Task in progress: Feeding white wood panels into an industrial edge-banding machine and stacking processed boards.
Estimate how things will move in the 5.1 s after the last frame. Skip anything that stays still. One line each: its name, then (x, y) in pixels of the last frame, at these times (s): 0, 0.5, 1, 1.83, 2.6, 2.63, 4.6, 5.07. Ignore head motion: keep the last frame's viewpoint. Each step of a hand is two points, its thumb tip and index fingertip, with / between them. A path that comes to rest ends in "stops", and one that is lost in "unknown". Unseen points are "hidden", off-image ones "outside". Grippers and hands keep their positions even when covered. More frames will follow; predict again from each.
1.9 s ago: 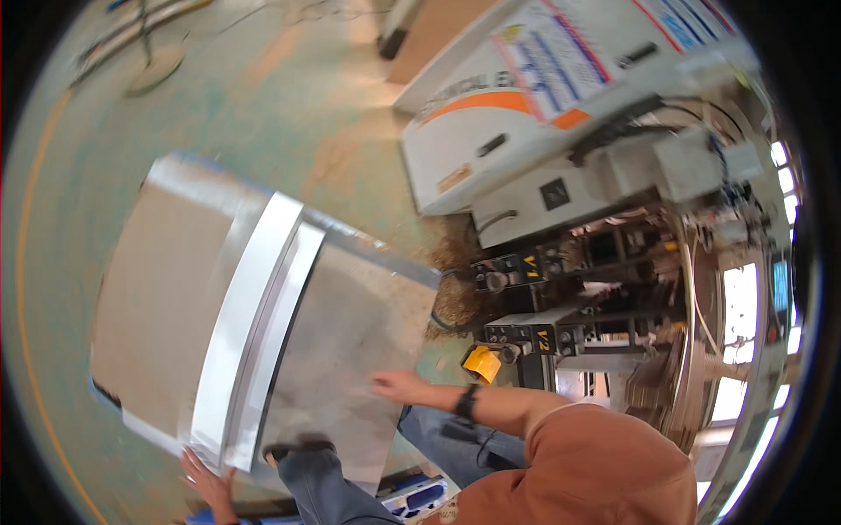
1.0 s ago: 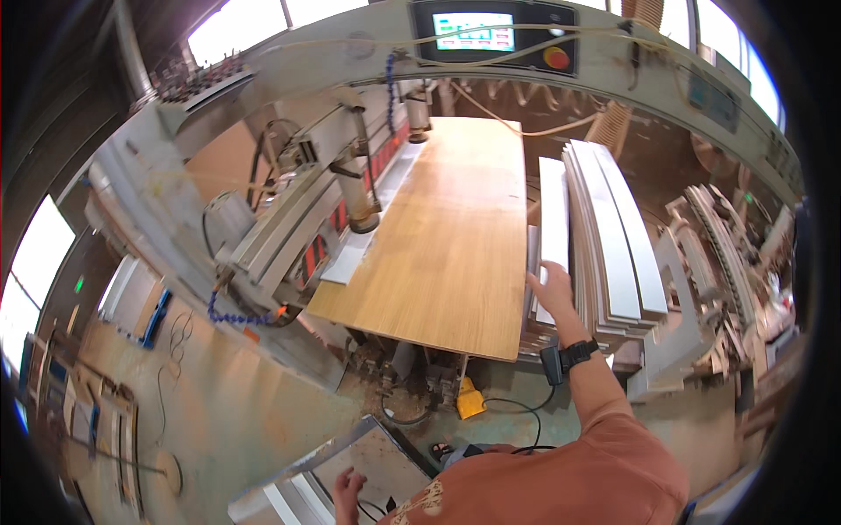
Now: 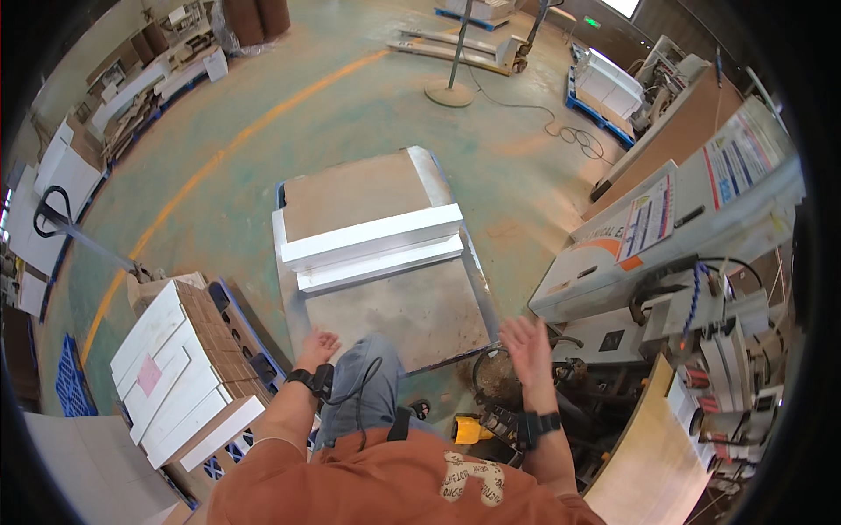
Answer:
stack of white boards: (373, 239) (373, 239) (386, 228) (380, 216) (473, 245) stops
left hand: (312, 327)/(324, 331) (300, 314)/(314, 323) (306, 289)/(313, 295) (300, 259)/(304, 264) (304, 269)/(316, 281) (315, 272)/(320, 281) (632, 368)/(629, 378) (666, 405)/(660, 397)
right hand: (543, 321)/(518, 318) (477, 280)/(468, 301) (456, 259)/(449, 268) (441, 226)/(436, 232) (441, 235)/(434, 248) (442, 241)/(435, 254) outside outside

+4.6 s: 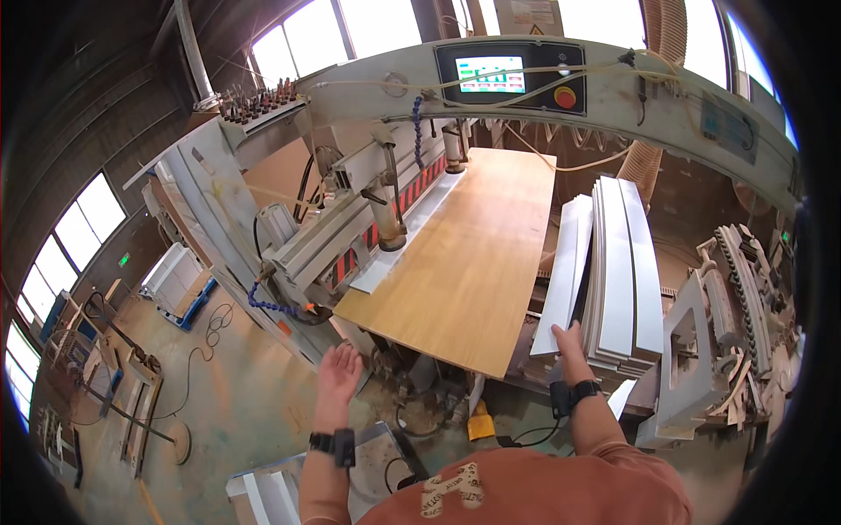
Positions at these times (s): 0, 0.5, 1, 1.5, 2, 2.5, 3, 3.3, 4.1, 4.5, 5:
long white panel: (411, 226) (411, 226) (416, 244) (345, 439) (358, 490) (341, 499) (344, 512) outside outside (282, 485) (282, 485)
long white panel: (565, 273) (554, 272) (540, 238) (423, 236) (403, 238) (390, 248) (412, 233) stops
left hand: (329, 355)/(338, 355) (380, 282)/(377, 288) (377, 323)/(377, 322) (310, 467)/(305, 458) outside outside outside outside outside outside (392, 494)/(393, 485)
right hand: (556, 333)/(581, 316) (558, 330)/(560, 328) (543, 290)/(541, 286) (412, 281)/(418, 268) (366, 292)/(370, 294) (358, 303)/(376, 283) (396, 282)/(397, 267) (410, 317)/(411, 292) (407, 300)/(404, 289) (428, 294)/(428, 284) (484, 285)/(493, 283)

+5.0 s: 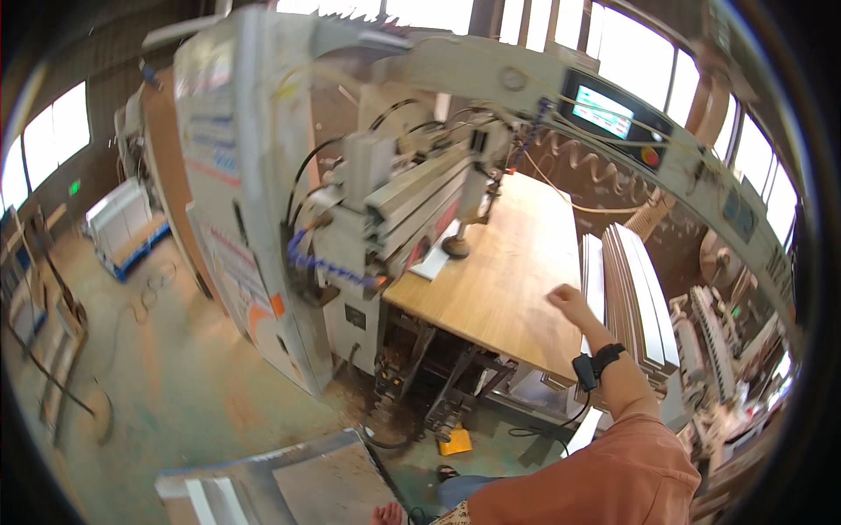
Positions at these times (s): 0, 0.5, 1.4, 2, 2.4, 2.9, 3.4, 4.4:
long white panel: (444, 245) (444, 245) (444, 245) (444, 245) (456, 224) (385, 399) (375, 501) outside
long white panel: (593, 282) (592, 288) (548, 267) (549, 270) (553, 264) (508, 231) (438, 244) (457, 238)
left hand: (389, 520)/(386, 508) (330, 504)/(331, 491) (426, 292)/(428, 294) (440, 279)/(408, 282) (433, 274)/(423, 276) (296, 503)/(297, 485) outside outside
right hand: (549, 298)/(553, 298) (570, 346)/(598, 333) (543, 326)/(543, 316) (564, 319)/(560, 306) (565, 306)/(561, 293) (508, 266)/(506, 254) (417, 278)/(431, 270) (441, 274)/(456, 261)

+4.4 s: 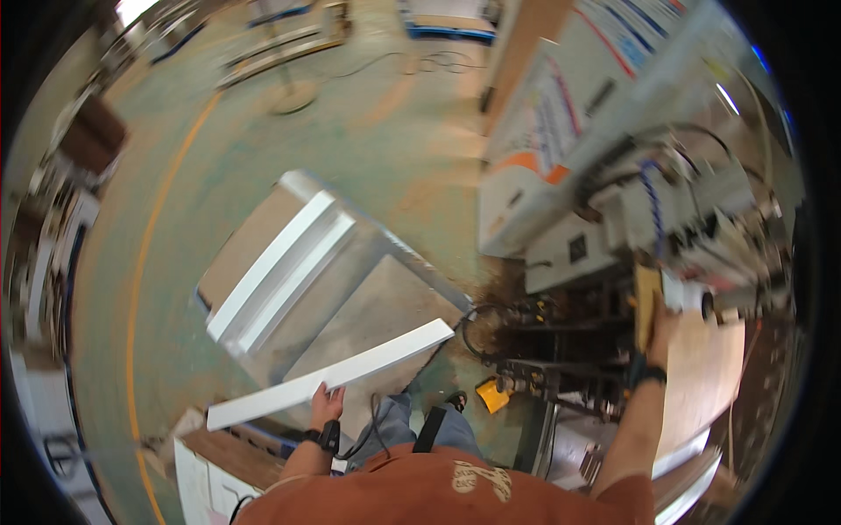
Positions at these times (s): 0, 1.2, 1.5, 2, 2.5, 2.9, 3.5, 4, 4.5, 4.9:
stack of white boards: (267, 262) (267, 262) (267, 262) (267, 262) (267, 262) (257, 276) (257, 280) (271, 286) (283, 278) (271, 287)
long white panel: (331, 375) (289, 332) (283, 313) (285, 285) (311, 311) (283, 300) hidden hidden hidden (302, 293)
left hand: (321, 384)/(327, 381) (304, 337)/(300, 332) (292, 318)/(292, 317) (286, 301)/(288, 305) (261, 379)/(265, 380) (224, 392)/(230, 389) (225, 396)/(231, 394) (229, 396)/(236, 394) (238, 401)/(246, 399) (287, 408)/(298, 411)
right hand: (654, 300)/(667, 306) (432, 306)/(429, 305) (409, 282)/(408, 285) (361, 235)/(365, 239) (337, 207)/(338, 211) (341, 202)/(343, 207) (341, 204)/(343, 209) (352, 213)/(353, 218) (361, 215)/(362, 219) (406, 324)/(405, 333)

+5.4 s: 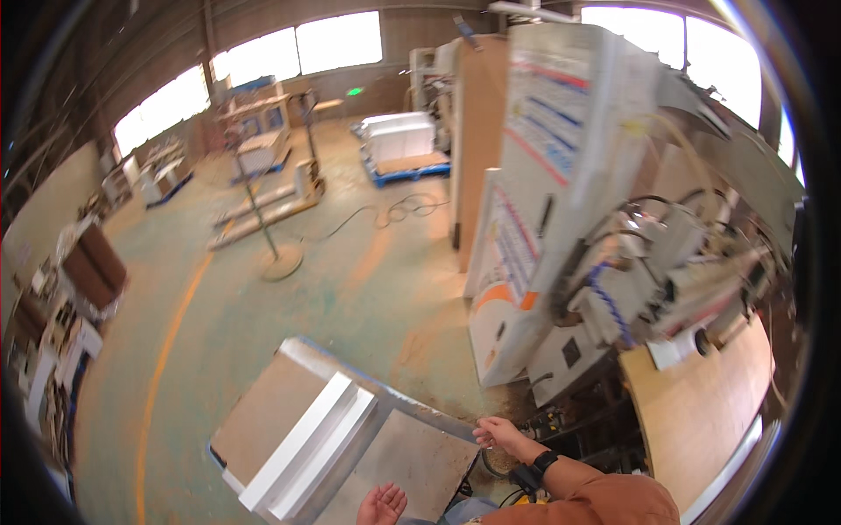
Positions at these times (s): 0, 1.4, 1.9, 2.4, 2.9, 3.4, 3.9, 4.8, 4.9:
long white panel: (677, 349) (677, 349) (700, 347) (507, 467) (448, 474) (379, 478) (391, 477) (332, 454) (320, 457)
long white panel: hidden (713, 480) (734, 461) (702, 349) (677, 330) (667, 334) (692, 333) stops
left hand: (375, 489)/(389, 485) (654, 364)/(643, 358) (656, 390)/(653, 384) (459, 465)/(450, 443) (392, 488)/(397, 486) (361, 491)/(364, 489) (374, 488)/(379, 487) (333, 462)/(334, 464) (327, 462)/(328, 463)
right hand: (484, 423)/(480, 427) (657, 524)/outside (716, 500)/(719, 494) (694, 390)/(701, 381) (656, 355)/(663, 357) (637, 361)/(657, 353) (652, 376)/(665, 378) (713, 419)/(714, 421) (711, 418)/(713, 420)

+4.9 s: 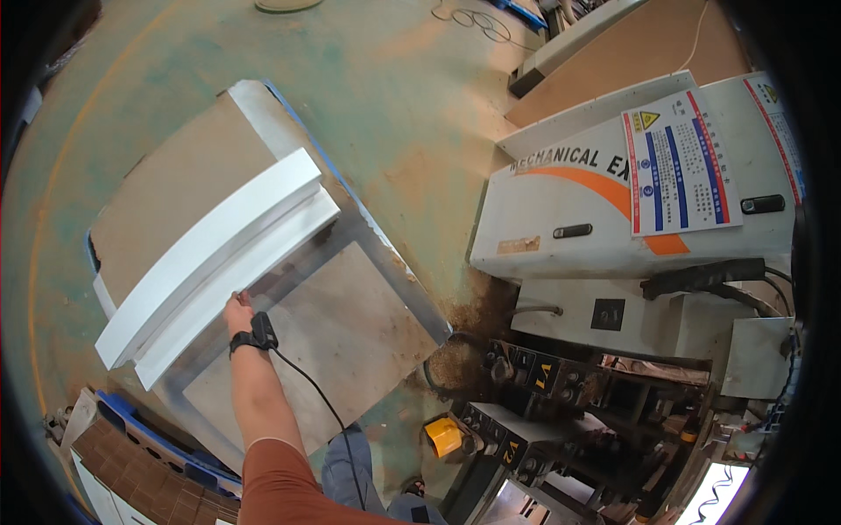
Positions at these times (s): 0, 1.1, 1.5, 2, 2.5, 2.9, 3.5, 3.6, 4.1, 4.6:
long white panel: (234, 282) hidden hidden hidden hidden (436, 412) stops
long white panel: (704, 409) (704, 409) (704, 409) (704, 409) (704, 409) (709, 404) (547, 522) (491, 511) (392, 392) (260, 380)
long white panel: hidden outside outside hidden hidden hidden (725, 453) (727, 436) (713, 426) (712, 422)
left hand: (242, 294)/(242, 294) (471, 370)/(470, 356) (659, 412)/(654, 411) (692, 434)/(694, 404) (696, 436)/(700, 408) (697, 425)/(696, 410) outside/(514, 499) (447, 503)/(449, 476) (295, 410)/(305, 402) (272, 389)/(269, 379)
right hand: (676, 509)/(673, 510) outside outside outside outside outside (695, 447)/(696, 441) (698, 430)/(696, 426) (703, 428)/(702, 429) (649, 517)/(654, 511)

